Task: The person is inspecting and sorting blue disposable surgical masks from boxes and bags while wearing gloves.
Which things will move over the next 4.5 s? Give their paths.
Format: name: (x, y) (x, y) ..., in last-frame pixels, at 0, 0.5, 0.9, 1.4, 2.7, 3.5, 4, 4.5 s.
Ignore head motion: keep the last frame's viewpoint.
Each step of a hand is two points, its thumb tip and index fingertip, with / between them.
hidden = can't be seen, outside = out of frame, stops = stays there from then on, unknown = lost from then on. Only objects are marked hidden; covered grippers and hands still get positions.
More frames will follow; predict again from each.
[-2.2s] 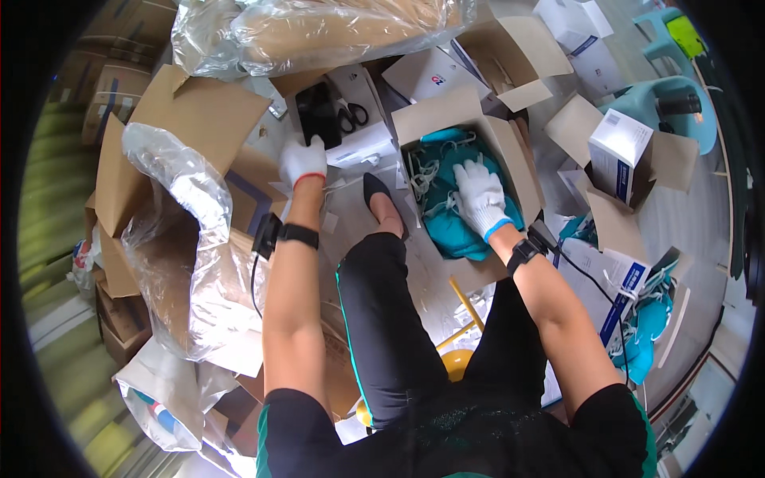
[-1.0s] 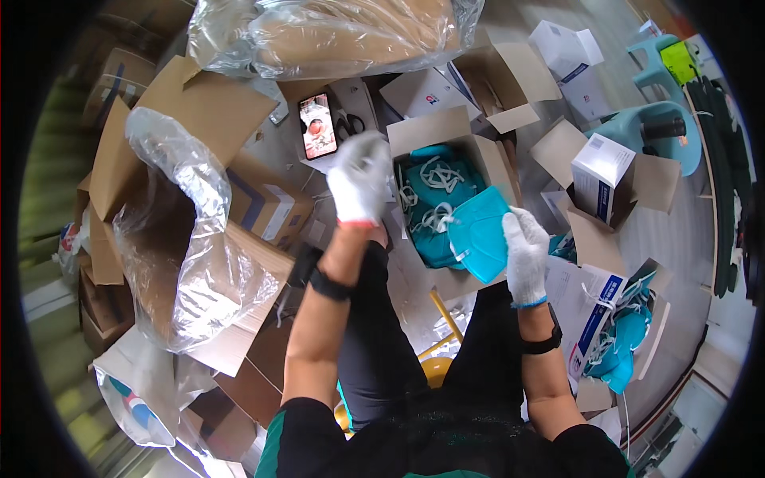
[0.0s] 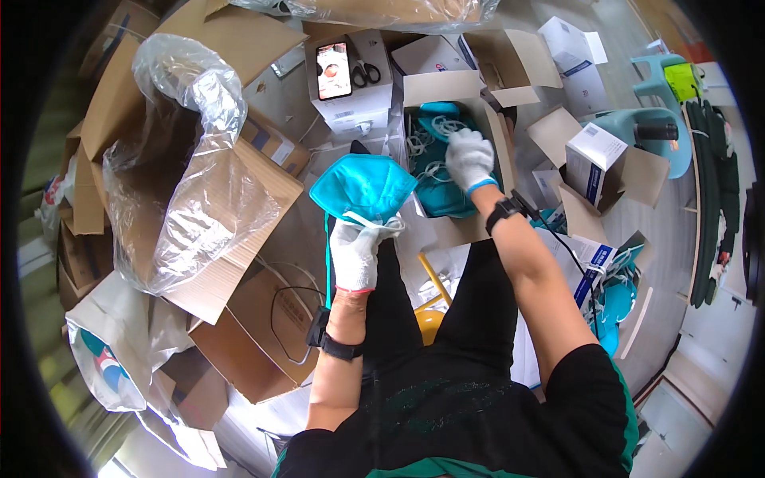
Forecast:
teal folded face mask: (362, 188) (377, 176) (373, 176) (437, 273) (448, 242) (500, 331) (513, 236) (456, 263)
teal folded face mask: (445, 129) (493, 146) (497, 220) (455, 260) (459, 244) (502, 331) (515, 237) (517, 272)
left hand: (375, 222)/(374, 208) (384, 211)/(388, 202) (397, 223)/(396, 205) (456, 298)/(459, 277) (431, 253)/(431, 262) (425, 209)/(416, 208) (487, 272)/(481, 255) (469, 283)/(472, 274)
right hand: (453, 148)/(457, 143) (529, 151)/(524, 150) (533, 207)/(526, 211) (499, 264)/(492, 246) (433, 288)/(439, 275) (467, 351)/(470, 339) (485, 274)/(498, 252) (499, 318)/(502, 303)

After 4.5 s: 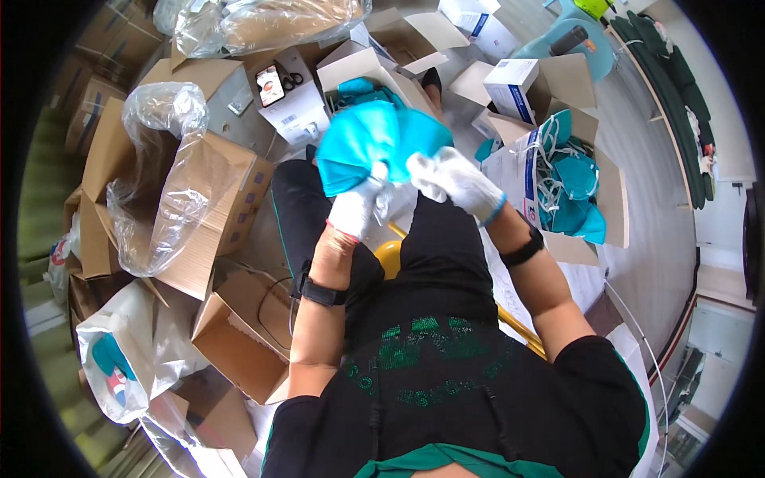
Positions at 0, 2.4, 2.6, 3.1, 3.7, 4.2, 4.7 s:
teal folded face mask: (356, 146) (331, 18) hidden hidden hidden hidden hidden
teal folded face mask: (412, 139) (331, 18) hidden hidden hidden hidden hidden
bunch of white elastic straps: hidden (374, 184) (368, 196) (352, 228) (281, 194) (303, 223) (317, 238)
left hand: (381, 167)/(387, 165) (378, 180)/(377, 181) (396, 210)/(397, 208) (344, 212)/(356, 216) (213, 154)/(229, 161) (242, 198)/(252, 198) (270, 229)/(259, 217)
right hand: (406, 172)/(410, 166) (305, 84)/(287, 83) (63, 274)/(60, 264) (195, 205)/(196, 209) (296, 188)/(287, 201) (345, 229)/(352, 241) (335, 239)/(346, 249)

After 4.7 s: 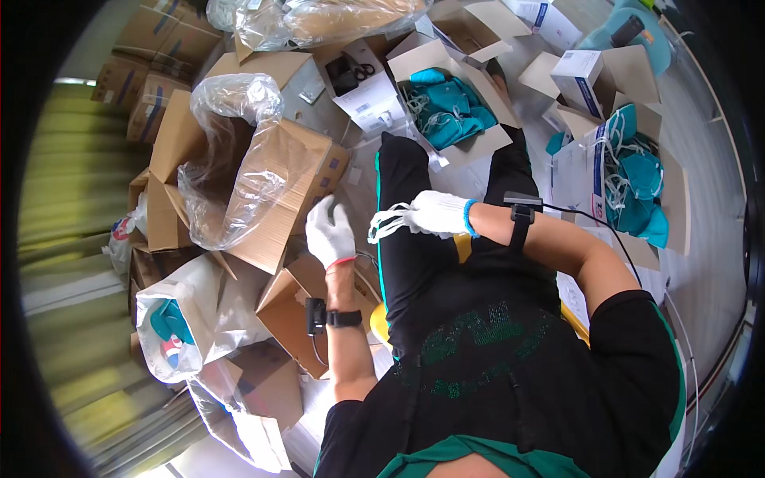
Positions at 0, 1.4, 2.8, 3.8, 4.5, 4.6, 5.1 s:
bunch of white elastic straps: (392, 221) (380, 203) (387, 209) (398, 203) (384, 200) (388, 203) (392, 199)
left hand: (346, 210)/(336, 199) (395, 193)/(392, 205) (357, 177)/(385, 200) (379, 186)/(391, 206) (398, 188)/(394, 197) (401, 192)/(397, 199) (409, 190)/(404, 197)
right hand: (409, 223)/(420, 233) (412, 222)/(423, 232) (435, 226)/(434, 237) (391, 218)/(407, 230) (416, 224)/(422, 232) (427, 227)/(431, 238) (469, 239)/(474, 252)

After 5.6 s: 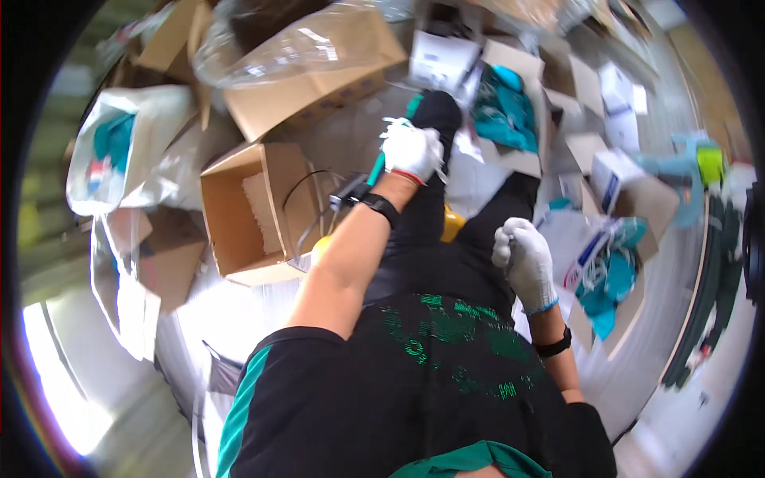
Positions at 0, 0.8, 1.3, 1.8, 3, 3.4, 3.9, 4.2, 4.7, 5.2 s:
bunch of white elastic straps: (412, 137) (350, 47) outside hidden hidden hidden hidden hidden hidden hidden
small stack of teal face masks: hidden hidden hidden hidden (509, 135) (499, 110) (534, 134) (530, 148) (521, 124) (468, 77)
left hand: (433, 138)/(422, 143) (420, 152)/(430, 154) outside (276, 36)/(277, 26) (506, 141)/(491, 124) (482, 90)/(479, 79) (504, 95)/(505, 124) (521, 130)/(514, 124) (499, 96)/(501, 90) (440, 59)/(469, 75)
right hand: (512, 221)/(510, 230) (344, 84)/(327, 91) (711, 216)/(689, 182) (685, 265)/(664, 253) (696, 249)/(675, 263) (576, 175)/(575, 172) (553, 153)/(555, 146) (551, 164)/(565, 146) (500, 179)/(504, 164) (542, 191)/(557, 172)

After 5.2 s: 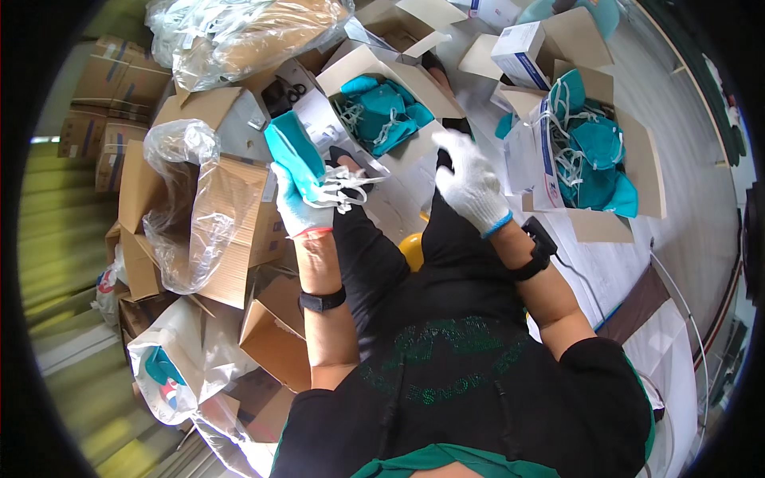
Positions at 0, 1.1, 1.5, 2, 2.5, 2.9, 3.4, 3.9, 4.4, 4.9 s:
small stack of teal face masks: (296, 155) (393, 150) (418, 150) (406, 146) (419, 137) (411, 167) (383, 135) (393, 157) (414, 140) (407, 156)
left hand: (267, 169)/(296, 153) (349, 134)/(362, 140) (261, 132)/(268, 134) (332, 136)/(338, 139) (355, 141)/(366, 154) (350, 143)/(360, 142) (405, 166)/(395, 161) (403, 181)/(406, 160) (379, 150)/(396, 170) (376, 144)/(383, 155)
right hand: (434, 168)/(431, 138) (372, 176)/(371, 150) (405, 196)/(396, 179) (403, 163)/(422, 194) (414, 149)/(426, 181) (386, 188)/(389, 200) (398, 179)/(403, 162) (407, 166)/(412, 174) (412, 173)/(407, 158) (380, 174)/(384, 153)

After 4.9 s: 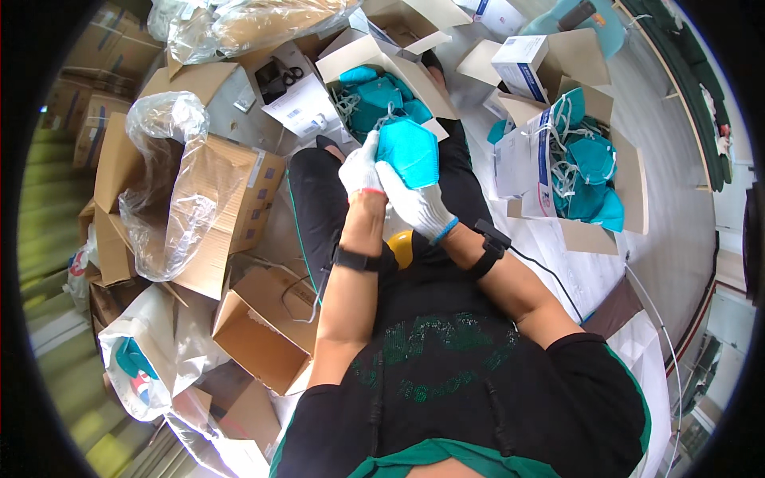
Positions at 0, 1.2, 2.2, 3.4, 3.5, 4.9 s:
small stack of teal face masks: (408, 152) (447, 153) (440, 234) (395, 178) (395, 194) hidden
left hand: (375, 136)/(380, 148) (405, 143)/(421, 158) (345, 144)/(342, 155) (359, 142)/(367, 134) (333, 129)/(344, 123) (295, 183)/(301, 179)
right hand: (381, 168)/(386, 147) (469, 143)/(449, 146) (434, 231)/(423, 231) (381, 201)/(373, 178) (391, 231)/(373, 215) (183, 207)/(188, 211)

